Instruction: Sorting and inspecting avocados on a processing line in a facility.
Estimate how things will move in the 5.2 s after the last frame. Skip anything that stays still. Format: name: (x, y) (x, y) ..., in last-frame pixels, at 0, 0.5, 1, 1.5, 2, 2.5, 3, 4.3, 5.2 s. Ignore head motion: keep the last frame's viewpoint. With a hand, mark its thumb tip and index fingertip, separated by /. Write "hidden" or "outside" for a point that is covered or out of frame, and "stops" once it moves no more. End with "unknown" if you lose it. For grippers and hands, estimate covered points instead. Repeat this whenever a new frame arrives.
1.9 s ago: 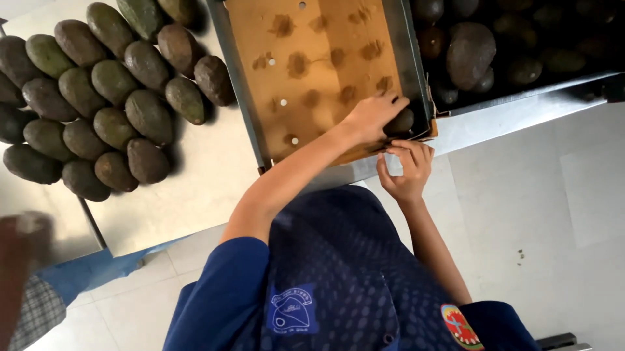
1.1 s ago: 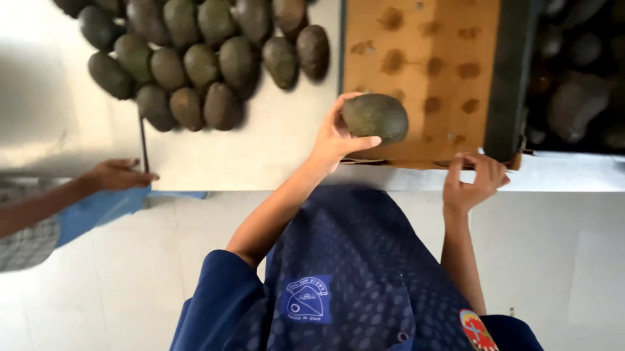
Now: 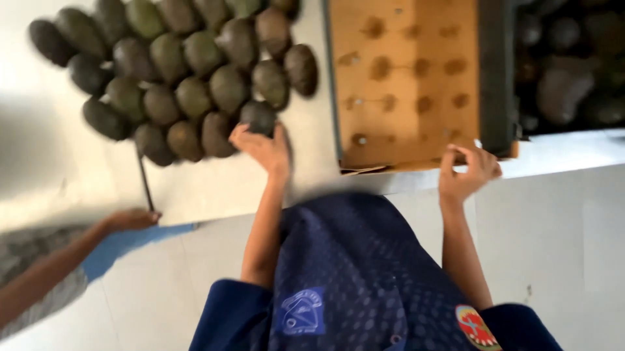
dark green whole avocado: (258, 119) (249, 130) stops
large dark avocado cut in half: (563, 90) (563, 90) (547, 84) (578, 99) (529, 122) (419, 152) (407, 154) (404, 168) (398, 165)
left hand: (278, 124)/(246, 123) (302, 125)/(267, 121) (359, 135)/(345, 117) (359, 138)/(349, 121) (435, 141)/(428, 115) (411, 133)/(418, 119) (359, 123)/(384, 113) (338, 127)/(374, 128) (330, 121)/(365, 115)
right hand: (451, 147)/(453, 151) (479, 139)/(486, 142) (512, 99)/(572, 70) (563, 99)/(596, 93) (536, 132)/(519, 100) (427, 145)/(426, 129) (467, 148)/(433, 124) (492, 151)/(427, 135) (487, 152)/(421, 144)

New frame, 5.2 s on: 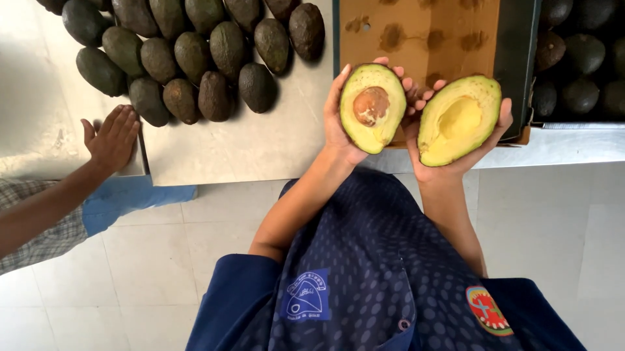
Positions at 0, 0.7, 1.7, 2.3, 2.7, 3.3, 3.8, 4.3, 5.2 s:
large dark avocado cut in half: (416, 114) (413, 114) (413, 109) (403, 107) (405, 104) (433, 102) (431, 104) (373, 98) (96, 135)
left hand: (345, 67)/(383, 60) (344, 69)/(382, 61) (383, 83)/(400, 71) (394, 90)/(403, 76) (396, 87)/(403, 72) (393, 86)/(420, 69) (389, 91)/(418, 71) (391, 115)/(360, 78) (120, 130)/(108, 127)
right hand: (514, 103)/(442, 94) (506, 99)/(437, 95) (469, 101)/(437, 79) (436, 98)/(417, 84) (432, 96)/(417, 83) (407, 104)/(437, 71) (409, 103)/(427, 78) (415, 94)/(392, 72) (348, 117)/(377, 93)

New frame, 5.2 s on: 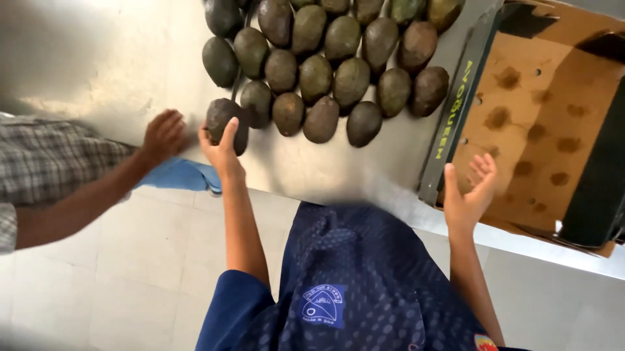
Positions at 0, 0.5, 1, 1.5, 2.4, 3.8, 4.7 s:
large dark avocado cut in half: (227, 125) (222, 115) (226, 117) (229, 118) (213, 102) (213, 102) (196, 108)
left hand: (231, 120)/(216, 113) (231, 114)/(212, 109) (236, 114)/(205, 108) (242, 118)/(209, 117) (376, 143)/(342, 128) (340, 115)/(334, 109) (211, 107)/(167, 95)
right hand: (449, 167)/(484, 154) (460, 166)/(487, 161) (451, 161)/(474, 154) (440, 160)/(456, 151) (486, 189)/(494, 185) (505, 172)/(511, 172) (497, 172)/(502, 174)

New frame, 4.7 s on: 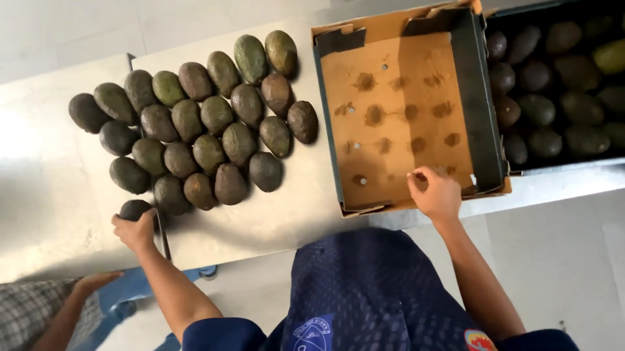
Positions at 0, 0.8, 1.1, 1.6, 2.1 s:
large dark avocado cut in half: (138, 215) (136, 223) (296, 117) (551, 138) (560, 144)
left hand: (152, 208)/(109, 214) (149, 208)/(110, 220) (322, 132)/(284, 99) (524, 149)/(578, 126) (518, 162)/(592, 123)
right hand: (409, 174)/(416, 173) (418, 173)/(425, 173) (416, 175)/(422, 176) (403, 191)/(407, 189) (403, 199)/(407, 193)

